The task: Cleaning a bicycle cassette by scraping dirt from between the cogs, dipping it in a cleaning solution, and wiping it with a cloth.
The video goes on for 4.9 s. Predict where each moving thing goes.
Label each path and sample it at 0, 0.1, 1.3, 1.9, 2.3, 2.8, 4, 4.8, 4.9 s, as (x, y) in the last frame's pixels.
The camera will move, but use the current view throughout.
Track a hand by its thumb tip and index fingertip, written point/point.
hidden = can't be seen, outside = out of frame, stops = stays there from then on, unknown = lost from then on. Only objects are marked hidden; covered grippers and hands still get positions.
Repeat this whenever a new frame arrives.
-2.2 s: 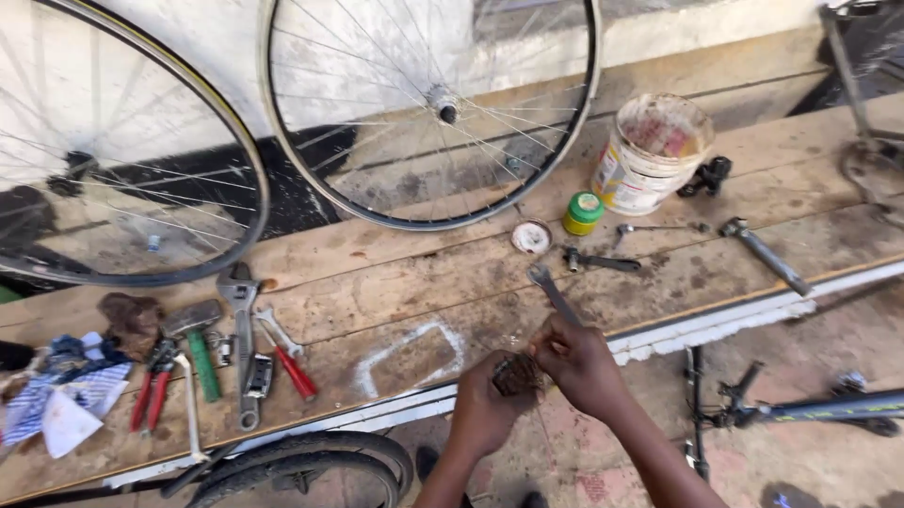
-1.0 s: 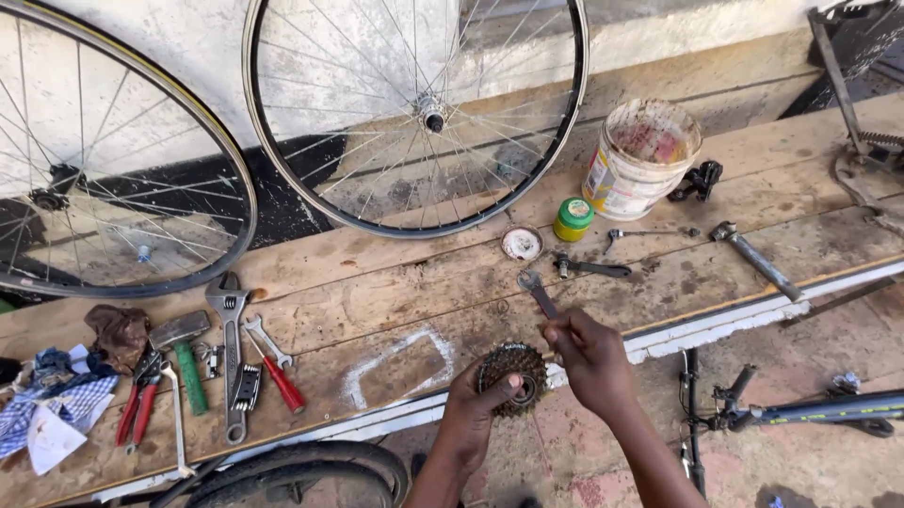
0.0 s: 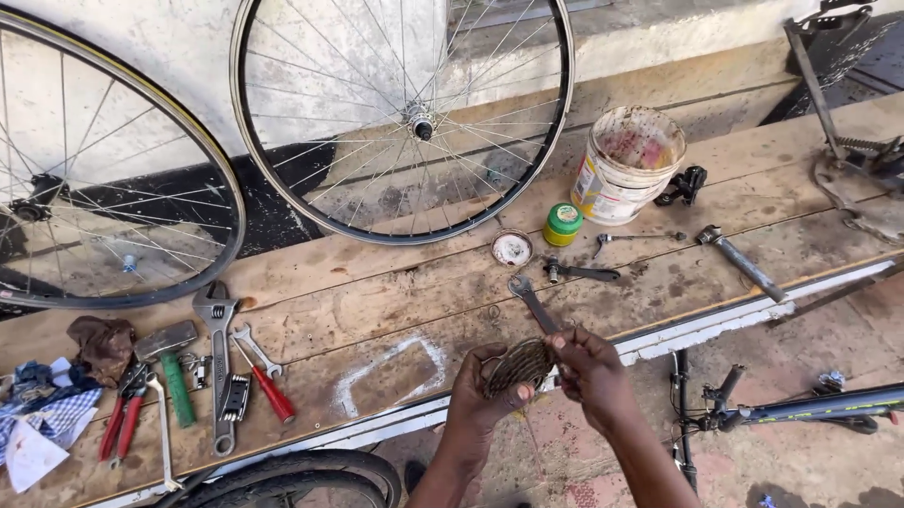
bicycle cassette: (518, 368) (516, 374) (503, 375) (510, 390) (510, 381) (495, 365) (504, 385) (513, 393) (512, 388)
left hand: (532, 390)/(508, 354) (538, 395)/(511, 359) (512, 390)/(486, 347) (532, 401)/(512, 361) (525, 388)/(509, 356) (514, 377)/(488, 343) (527, 398)/(523, 367) (525, 399)/(528, 394) (527, 401)/(531, 390)
right hand: (558, 347)/(553, 353) (557, 336)/(549, 346) (554, 370)/(557, 379) (548, 365)/(544, 366) (536, 351)/(539, 364) (543, 377)/(543, 382) (526, 371)/(526, 374) (535, 382)/(522, 387) (526, 389)/(520, 393)

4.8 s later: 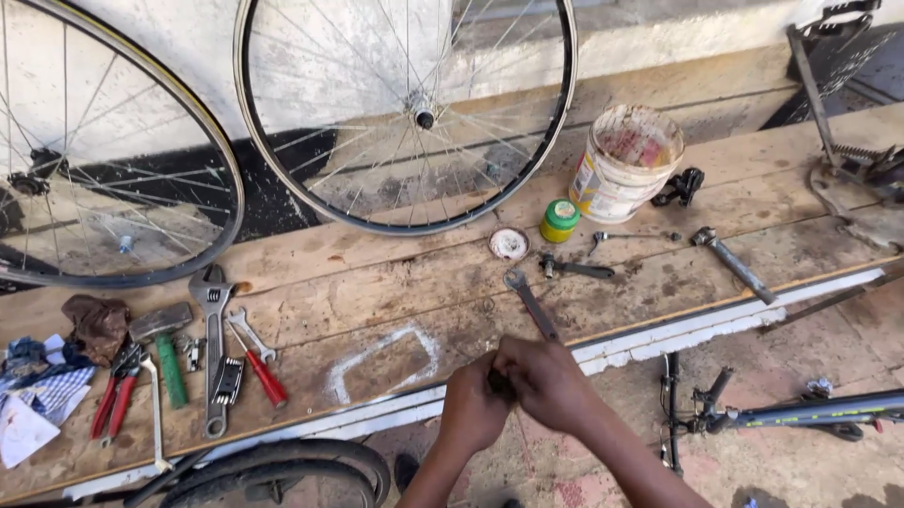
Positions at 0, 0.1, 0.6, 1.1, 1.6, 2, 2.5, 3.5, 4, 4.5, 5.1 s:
bicycle cassette: (499, 381) (498, 377) (491, 345) (505, 370) (485, 364) (503, 389) (502, 407) (504, 369) (495, 363) (487, 370) (494, 369)
left hand: (509, 387)/(513, 383) (512, 389)/(516, 379) (509, 366)/(488, 328) (517, 388)/(518, 356) (512, 383)/(506, 351) (522, 402)/(518, 372) (524, 410)/(516, 376) (523, 384)/(511, 347) (504, 370)/(496, 342) (500, 377)/(495, 344) (522, 383)/(508, 356)
right hand: (520, 371)/(507, 375) (510, 377)/(504, 381) (537, 352)/(534, 341) (535, 336)/(536, 345) (510, 343)/(505, 325) (525, 364)/(514, 367) (547, 352)/(530, 357) (540, 356)/(527, 351) (549, 332)/(538, 334) (529, 367)/(506, 358) (524, 371)/(523, 362)

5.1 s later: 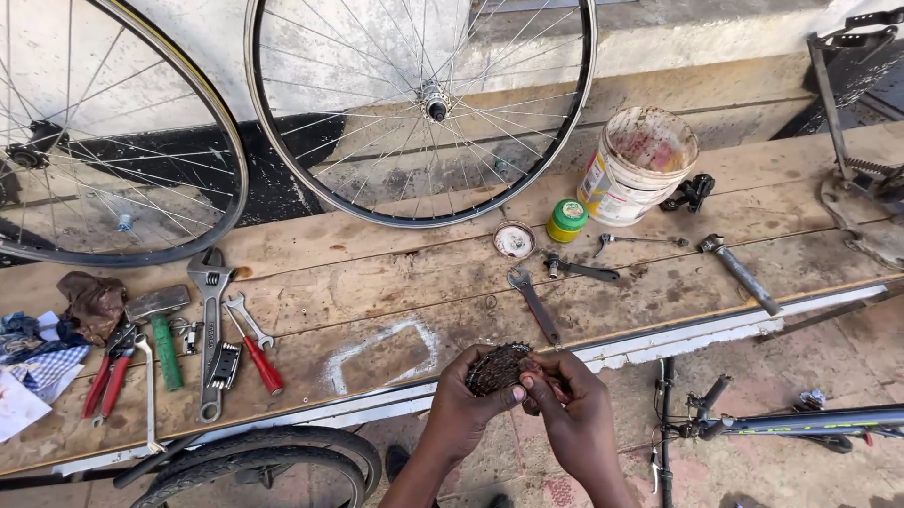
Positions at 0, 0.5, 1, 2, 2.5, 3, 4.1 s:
bicycle cassette: (499, 371) (504, 378) (501, 377) (512, 386) (499, 397) stops
left hand: (526, 388)/(513, 359) (525, 402)/(528, 378) (525, 398)/(517, 363) (526, 420)/(505, 368) (518, 421)/(505, 367) (516, 406)/(496, 365) (504, 389)/(503, 363)
right hand: (529, 375)/(528, 366) (532, 369)/(530, 372) (559, 350)/(552, 352) (552, 361)/(548, 367) (538, 358)/(544, 369) (548, 365)/(552, 375) (565, 376)/(560, 367)

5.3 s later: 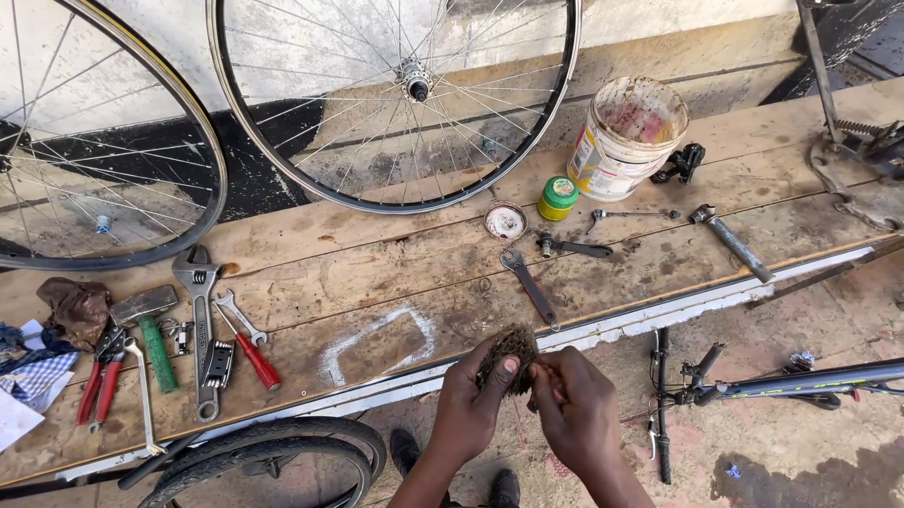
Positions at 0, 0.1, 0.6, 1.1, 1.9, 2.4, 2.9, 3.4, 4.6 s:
bicycle cassette: (508, 360) (507, 366) (502, 354) (502, 367) (503, 366) (496, 369) (498, 367) (504, 377) (493, 387)
small dirty reddish rag: (535, 401) (534, 402) (530, 406) (533, 398) (538, 383) (524, 402) (526, 409) (525, 416) (584, 386)
left hand: (514, 359)/(519, 332) (513, 356)/(522, 342) (498, 361)/(502, 336) (505, 358)/(506, 343) (493, 372)/(494, 347) (492, 375)/(493, 351) (500, 377)/(501, 352) (509, 369)/(493, 349) (471, 364)/(475, 357)
right hand: (534, 371)/(539, 376) (531, 375)/(540, 380) (532, 375)/(535, 386) (518, 381)/(528, 385) (543, 375)/(548, 380) (527, 379)/(524, 377) (530, 382)/(529, 388) (528, 381)/(532, 393) (595, 377)/(596, 366)

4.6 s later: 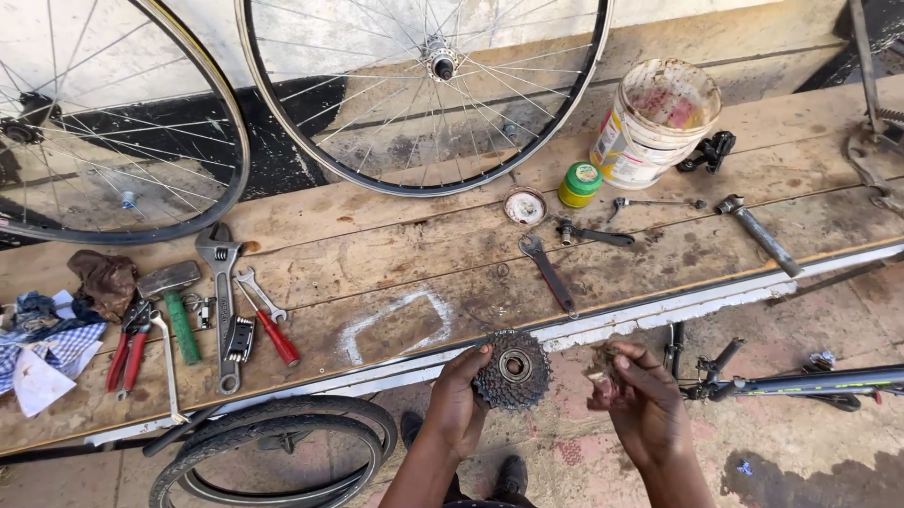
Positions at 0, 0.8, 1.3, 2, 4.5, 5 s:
bicycle cassette: (510, 371) (436, 295) stops
small dirty reddish rag: (603, 374) (549, 347) (498, 301) (450, 329) (312, 262) (312, 262)
white cloth piece: (38, 384) (38, 384) (38, 384) (38, 384) (38, 384) (30, 273)
thin scraping wire: (568, 353) (484, 313) (488, 307) (494, 298) hidden (466, 310)
left hand: (489, 348)/(493, 342) (446, 304)/(429, 277) (420, 289)/(413, 272) (448, 285)/(440, 307) (19, 349)/outside (71, 344)/(55, 335)
right hand: (615, 366)/(616, 355) (552, 340)/(551, 341) (496, 299)/(496, 295) (515, 303)/(513, 299) unknown

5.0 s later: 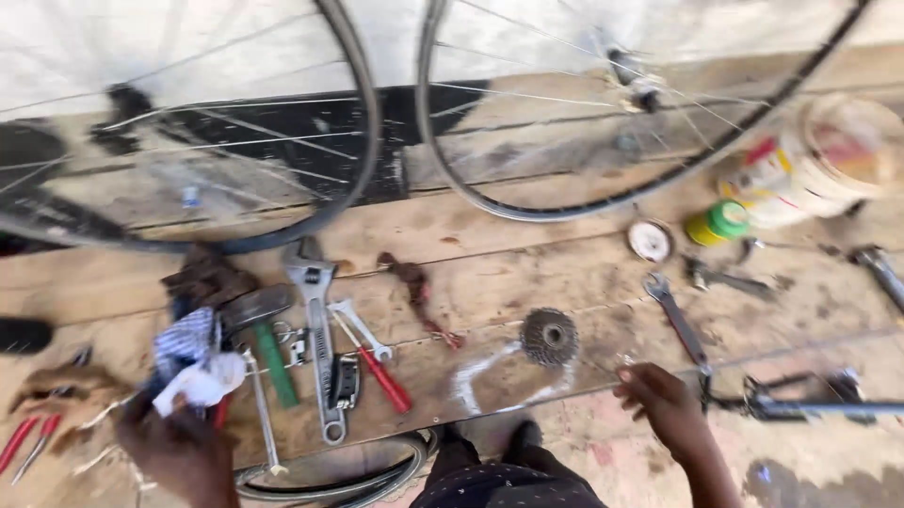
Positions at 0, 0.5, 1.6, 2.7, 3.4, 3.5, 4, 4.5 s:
white cloth piece: (198, 385) (148, 373) (567, 368) (589, 341) (584, 340) (581, 351) (556, 358) (596, 396)
left hand: (171, 404)/(152, 393) (127, 384)/(73, 375) (576, 360)/(583, 376) (590, 377)/(595, 387) (593, 379)/(605, 371) (592, 379)/(596, 379) (574, 379)/(562, 370) (576, 371)/(572, 355)
right hand: (624, 373)/(616, 382) (641, 388)/(629, 386) (611, 380)/(644, 413) (615, 397)/(624, 406) (616, 396)/(640, 410) (615, 401)/(646, 414) (593, 408)/(627, 408) (622, 375)/(643, 374)

